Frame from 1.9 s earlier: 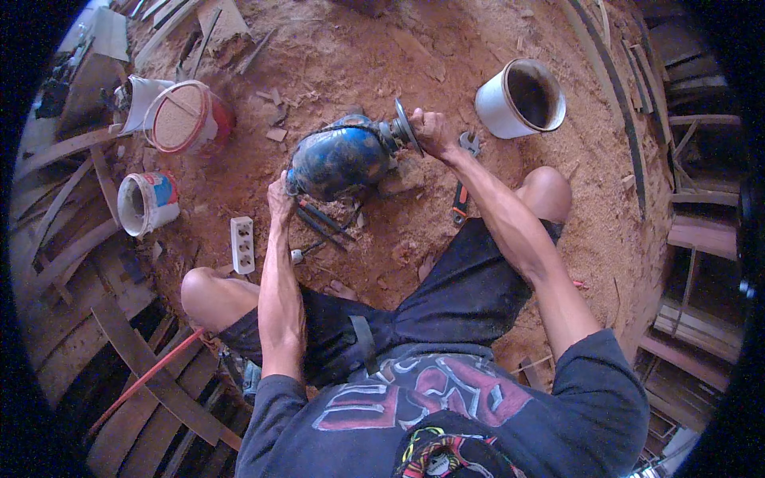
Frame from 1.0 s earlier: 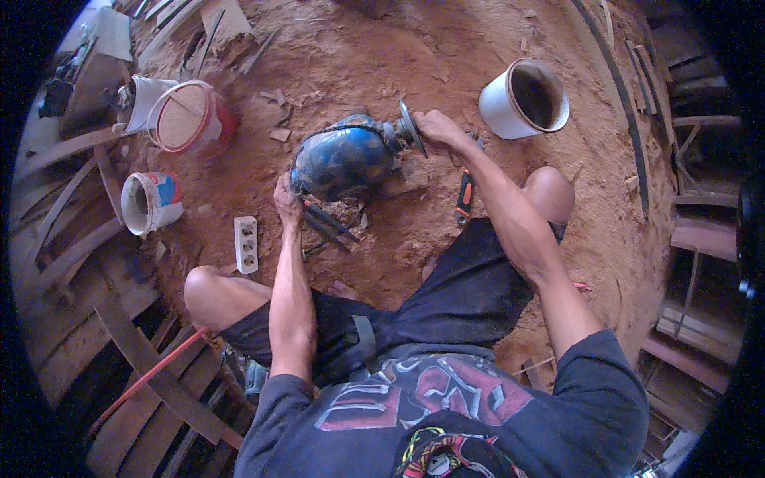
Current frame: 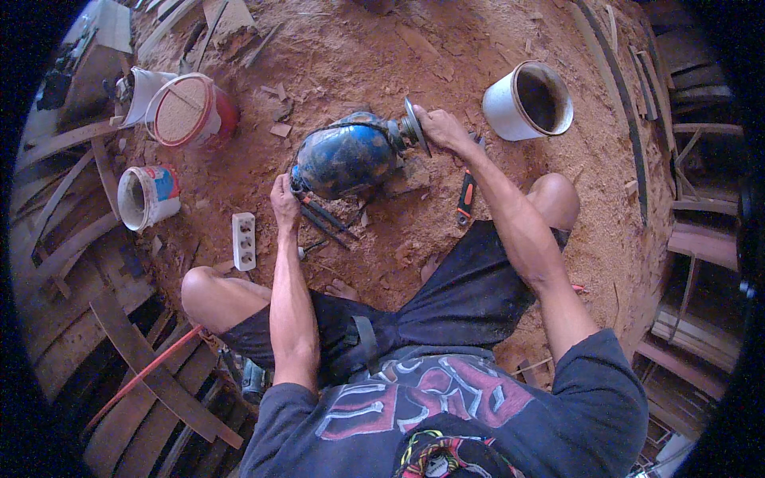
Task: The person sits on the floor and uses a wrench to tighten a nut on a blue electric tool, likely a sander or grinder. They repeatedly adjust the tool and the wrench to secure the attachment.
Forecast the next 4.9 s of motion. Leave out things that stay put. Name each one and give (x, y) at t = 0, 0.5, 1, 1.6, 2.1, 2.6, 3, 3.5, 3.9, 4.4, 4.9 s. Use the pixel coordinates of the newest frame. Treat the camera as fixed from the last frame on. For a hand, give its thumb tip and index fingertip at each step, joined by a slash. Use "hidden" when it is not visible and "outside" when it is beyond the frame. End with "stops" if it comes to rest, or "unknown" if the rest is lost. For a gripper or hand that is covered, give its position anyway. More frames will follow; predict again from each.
right hand: (414, 107)/(424, 126) (420, 118)/(426, 118) (413, 119)/(415, 126) (429, 93)/(440, 122) (418, 104)/(429, 116) (417, 116)/(424, 124) (420, 119)/(424, 124) (419, 113)/(427, 130) (424, 105)/(433, 123) (427, 102)/(434, 115) (416, 118)/(419, 123)

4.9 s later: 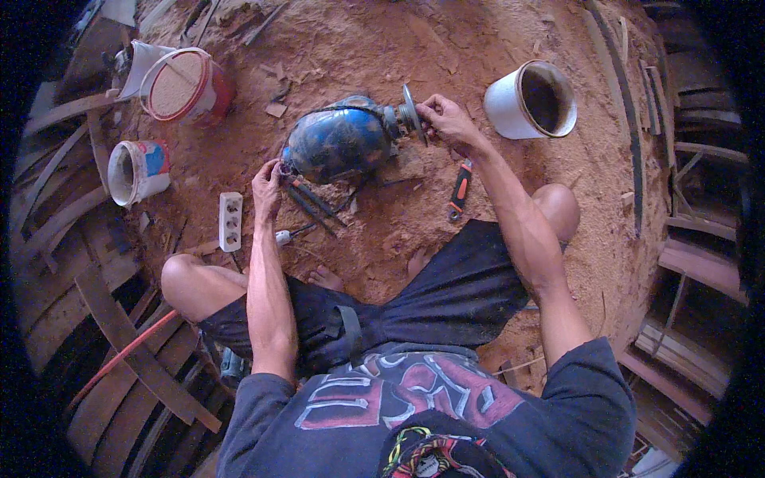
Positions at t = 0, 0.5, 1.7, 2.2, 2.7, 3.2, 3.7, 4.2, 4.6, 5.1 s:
left hand: (278, 163)/(282, 158) (279, 160)/(285, 160) (262, 158)/(286, 173) (273, 161)/(275, 157) (281, 148)/(296, 157) (281, 146)/(293, 165) (285, 150)/(291, 155) (277, 163)/(281, 160) (261, 162)/(287, 173) (262, 162)/(280, 169)
right hand: (416, 106)/(419, 112) (421, 108)/(423, 112) (433, 89)/(435, 105) (432, 88)/(435, 107) (416, 93)/(423, 107) (419, 93)/(426, 107) (420, 95)/(427, 108) (436, 83)/(437, 102) (433, 87)/(435, 106) (425, 92)/(430, 109)

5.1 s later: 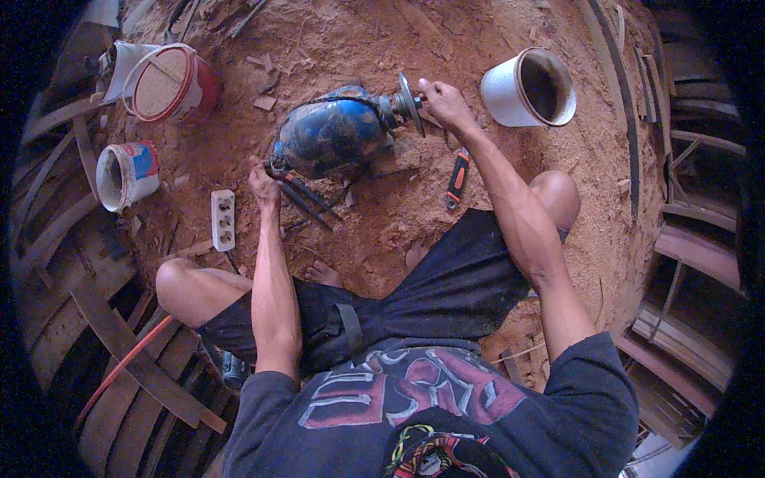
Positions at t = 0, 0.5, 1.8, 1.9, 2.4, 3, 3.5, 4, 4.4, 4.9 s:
left hand: (252, 158)/(271, 164) (273, 143)/(285, 155) (269, 159)/(272, 155) (268, 161)/(273, 157) (249, 155)/(270, 163) (283, 149)/(284, 154) (275, 143)/(283, 158) (266, 150)/(270, 151) (265, 155)/(278, 161) (270, 150)/(280, 152)
right hand: (420, 80)/(424, 97) (414, 95)/(416, 100) (437, 67)/(435, 83) (438, 65)/(436, 81) (420, 78)/(426, 94) (413, 83)/(420, 96) (414, 82)/(420, 93) (411, 80)/(417, 95) (430, 66)/(435, 86) (411, 81)/(418, 98)

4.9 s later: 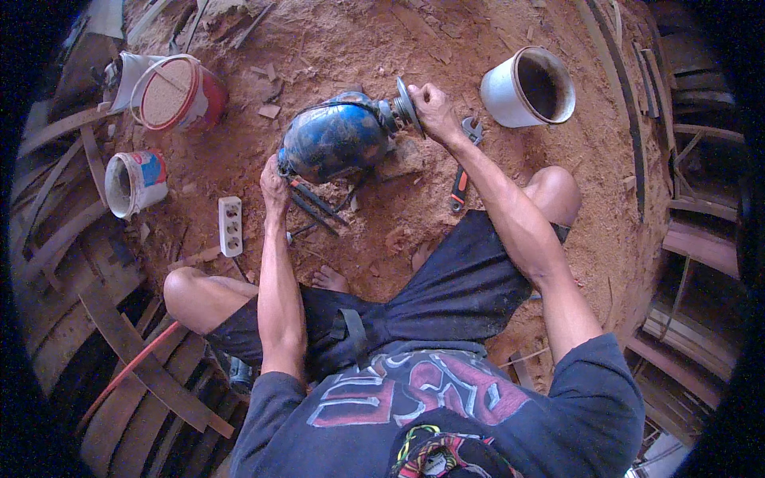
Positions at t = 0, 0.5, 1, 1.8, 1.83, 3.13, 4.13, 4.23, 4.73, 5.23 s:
left hand: (274, 157)/(285, 159) (273, 152)/(286, 166) (272, 154)/(285, 163) (258, 168)/(279, 173) (259, 167)/(278, 172) (272, 160)/(278, 159) (274, 160)/(282, 159) (277, 157)/(283, 158) (288, 160)/(291, 162) (294, 169)/(292, 173)
right hand: (410, 86)/(417, 102) (413, 86)/(421, 101) (414, 88)/(421, 102) (421, 85)/(433, 98) (418, 86)/(431, 99) (413, 85)/(428, 102) (413, 97)/(418, 106) (412, 97)/(418, 105) (414, 98)/(417, 104) (415, 102)/(416, 105)

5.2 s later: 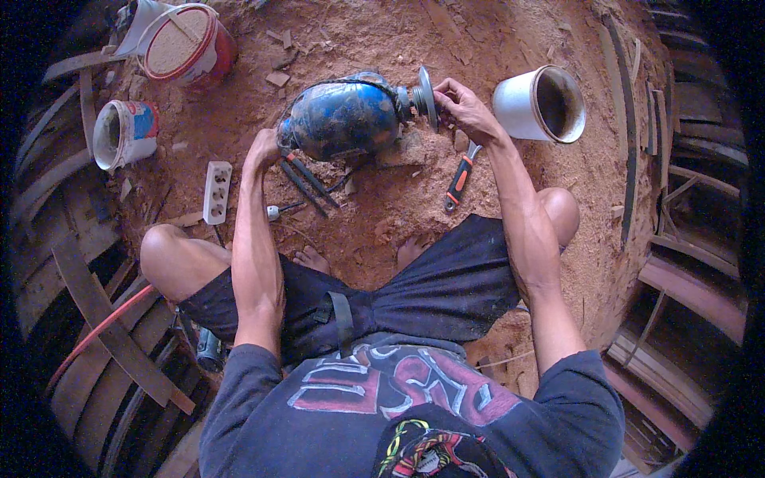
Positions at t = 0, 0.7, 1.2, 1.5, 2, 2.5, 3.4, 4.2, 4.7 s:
left hand: (293, 142)/(290, 146) (277, 133)/(283, 135) (281, 136)/(280, 135) (283, 136)/(280, 134) (355, 110)/(343, 84) (419, 117)/(413, 82) (416, 113)/(412, 86) stops
right hand: (432, 95)/(432, 98) (434, 98)/(434, 97) (433, 98)/(432, 97) (434, 99)/(432, 94) (434, 100)/(432, 93) (437, 95)/(436, 89) (461, 119)/(460, 115) (420, 116)/(407, 103) (424, 114)/(407, 102)

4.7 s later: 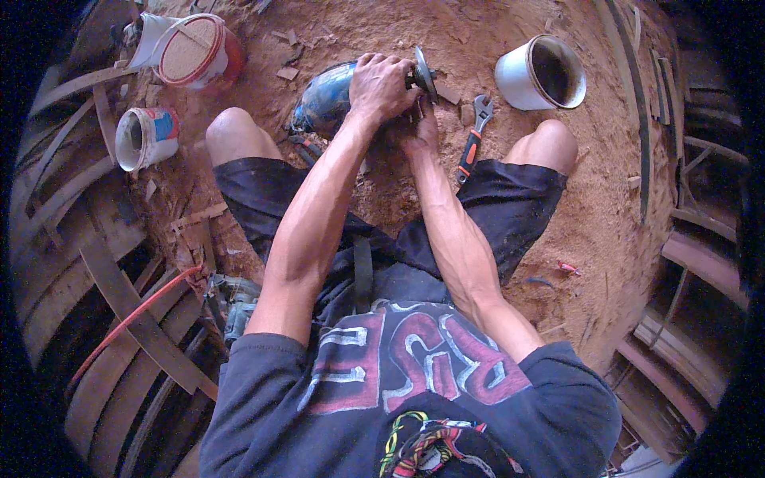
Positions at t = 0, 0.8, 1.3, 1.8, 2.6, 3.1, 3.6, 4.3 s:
right hand: (428, 92)/(411, 82) (426, 90)/(414, 82) (427, 90)/(414, 82) (425, 91)/(414, 84) (427, 87)/(415, 81) (464, 162)/(453, 157) (534, 240)/(490, 197) (456, 68)/(458, 70)

